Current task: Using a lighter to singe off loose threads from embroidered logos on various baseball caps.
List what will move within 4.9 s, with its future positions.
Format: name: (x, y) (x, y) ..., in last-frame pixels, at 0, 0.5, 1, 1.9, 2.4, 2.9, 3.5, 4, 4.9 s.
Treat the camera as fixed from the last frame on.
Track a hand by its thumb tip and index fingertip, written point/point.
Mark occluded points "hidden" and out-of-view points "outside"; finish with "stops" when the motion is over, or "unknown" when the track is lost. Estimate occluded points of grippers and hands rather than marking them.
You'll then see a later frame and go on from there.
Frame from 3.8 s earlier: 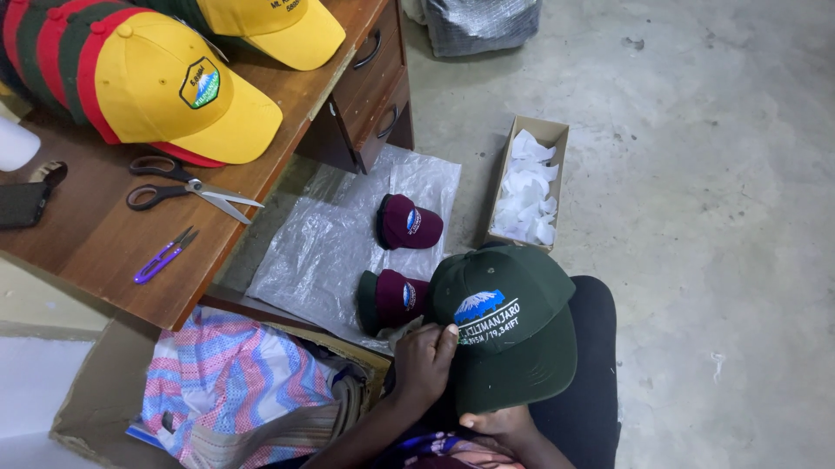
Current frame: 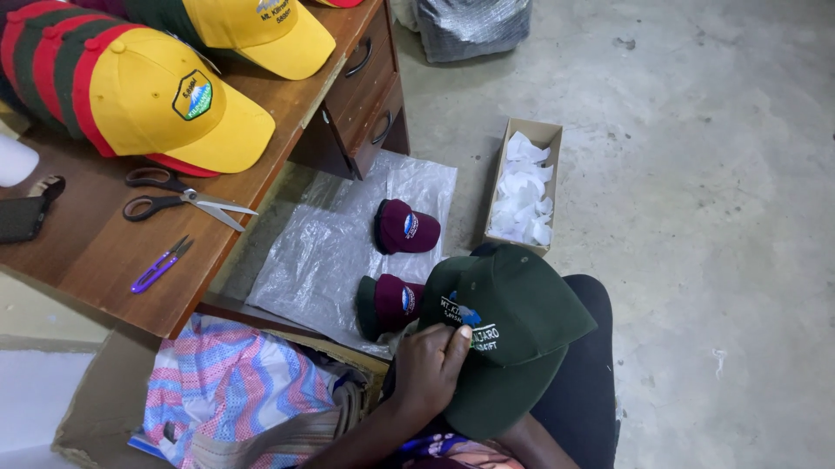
dark green Kilimanjaro cap: hidden hidden (528, 334) (528, 323) (513, 325) (460, 348) (505, 317) (430, 262) (344, 295)
dark green Kilimanjaro cap: (450, 293) (450, 293) (450, 293) (450, 293) (450, 293) (450, 293) (463, 307) (473, 318) (462, 321)
green lighter: hidden (462, 340) (465, 339) (466, 341) (467, 342) (457, 295) (393, 326) (401, 329) (213, 251)
left hand: (464, 331)/(452, 359) (461, 324)/(447, 353) (461, 325)/(448, 353) (464, 319)/(449, 349) (461, 330)/(468, 354) (494, 312)/(504, 302) (419, 330)/(421, 308) (407, 322)/(410, 288) (249, 270)/(232, 240)

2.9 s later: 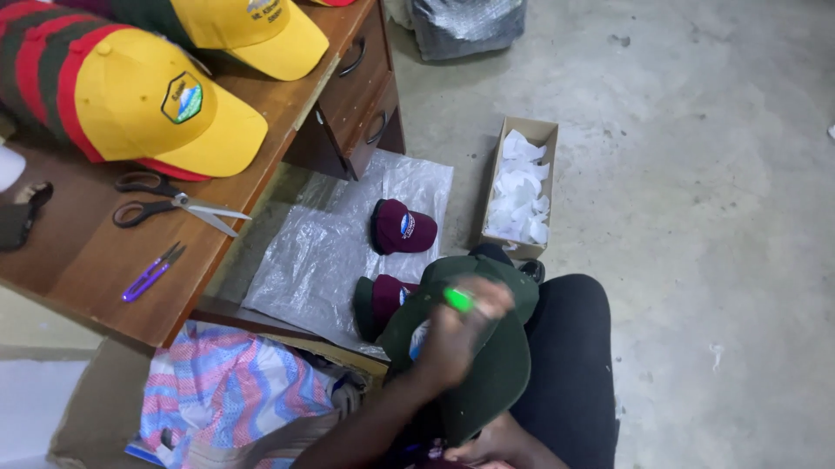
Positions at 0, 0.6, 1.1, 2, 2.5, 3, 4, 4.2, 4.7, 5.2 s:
dark green Kilimanjaro cap: (459, 352) (505, 321) (430, 266) (344, 299) stops
dark green Kilimanjaro cap: (506, 281) (489, 304) (476, 322) (469, 324) (468, 328) (477, 323) (474, 317) (490, 297) stops
green lighter: (458, 300) (394, 330) (402, 333) (215, 255) (179, 276) stops
purple thread snips: (153, 272) (153, 272) (153, 272) (153, 272) (153, 272) (164, 262) (406, 292) (408, 283) (411, 300) (411, 294)
left hand: (494, 316)/(504, 306) (419, 334)/(420, 312) (407, 326)/(409, 292) (249, 273)/(232, 244) (203, 273)/(180, 244) (171, 267)/(158, 261) (416, 288)/(429, 294) (423, 281)/(435, 283) (428, 308)/(436, 306) (425, 293)/(437, 289)
right hand: (453, 457)/(452, 397) (543, 387)/(531, 350) (489, 377)/(484, 345) (464, 408)/(466, 374) (462, 401)/(463, 370) (470, 388)/(470, 356) (524, 345)/(522, 338) (539, 326)/(582, 299) (571, 319)/(508, 306) (568, 322)/(526, 303)

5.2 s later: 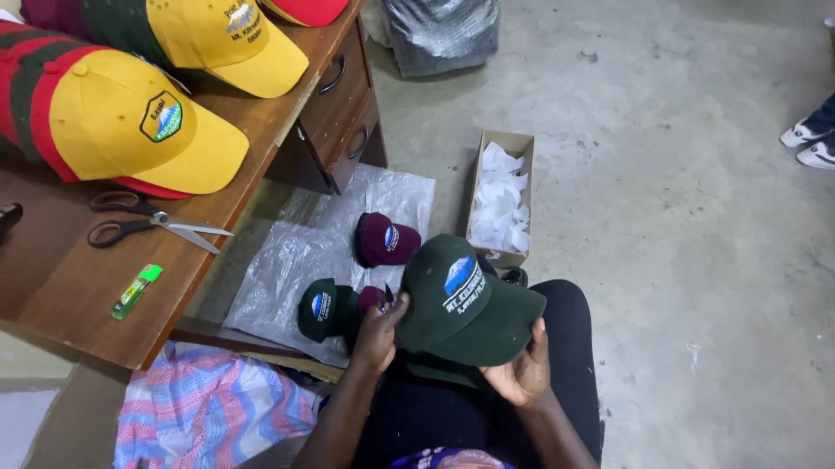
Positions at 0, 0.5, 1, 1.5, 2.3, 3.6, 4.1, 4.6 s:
dark green Kilimanjaro cap: (465, 301) (474, 301) (463, 300) (481, 303) (460, 311) (443, 310) (457, 310) (487, 325)
purple thread snips: (386, 302) (393, 342) (389, 339) (385, 337) hidden hidden (443, 358) hidden
left hand: (403, 301)/(415, 297) (421, 344)/(428, 320) (410, 331)/(413, 319) (387, 332)/(385, 318) (397, 346)/(400, 325) (452, 395)/(452, 349) (458, 369)/(468, 312) (435, 332)/(421, 289)
right hand: (542, 323)/(501, 306) (560, 328)/(514, 305) (548, 328)/(498, 308) (557, 354)/(526, 320) (498, 427)/(475, 389) (517, 317)/(458, 305) (504, 384)/(467, 343) (558, 346)/(525, 320)

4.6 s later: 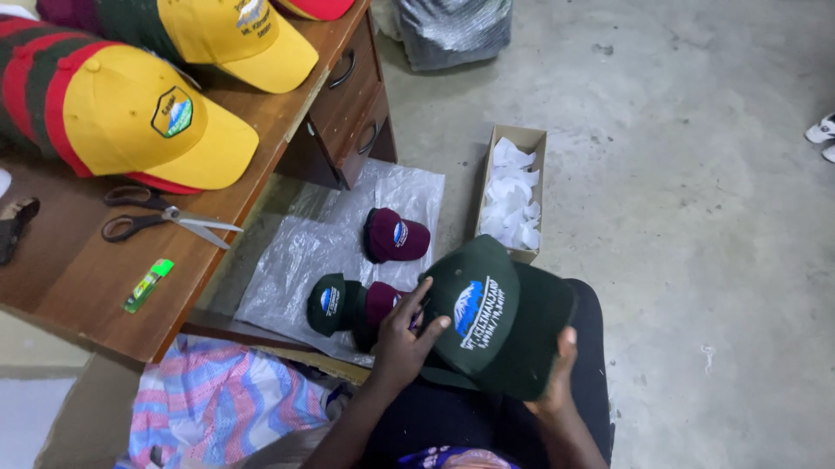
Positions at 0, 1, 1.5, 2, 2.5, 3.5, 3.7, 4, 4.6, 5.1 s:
dark green Kilimanjaro cap: (496, 317) (474, 311) stops
purple thread snips: hidden hidden (440, 358) (443, 358) (441, 352) (436, 341) (427, 338) stops
left hand: (444, 323)/(429, 280) (432, 342)/(421, 306) (445, 366)/(436, 332) (450, 366)/(437, 331) (451, 362)/(442, 332) (435, 358)/(437, 329) (430, 357)/(446, 329) (440, 353)/(447, 325) stops
right hand: (569, 339)/(535, 312) (531, 329)/(493, 309) (529, 329)/(490, 315) (527, 332)/(492, 317) (529, 334)/(496, 313) (516, 337)/(482, 318) (512, 332)/(480, 316) (510, 331)/(475, 315) (512, 333)/(485, 316) (511, 334)/(486, 314)

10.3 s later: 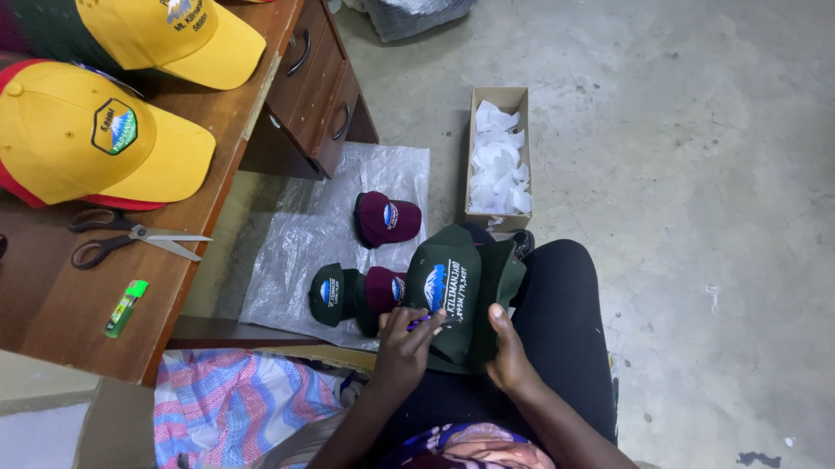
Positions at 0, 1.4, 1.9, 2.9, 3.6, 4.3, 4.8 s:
right hand: (495, 310)/(466, 295) (494, 311)/(468, 294) (495, 311)/(465, 300) (494, 316)/(468, 295) (495, 342)/(464, 314) stops

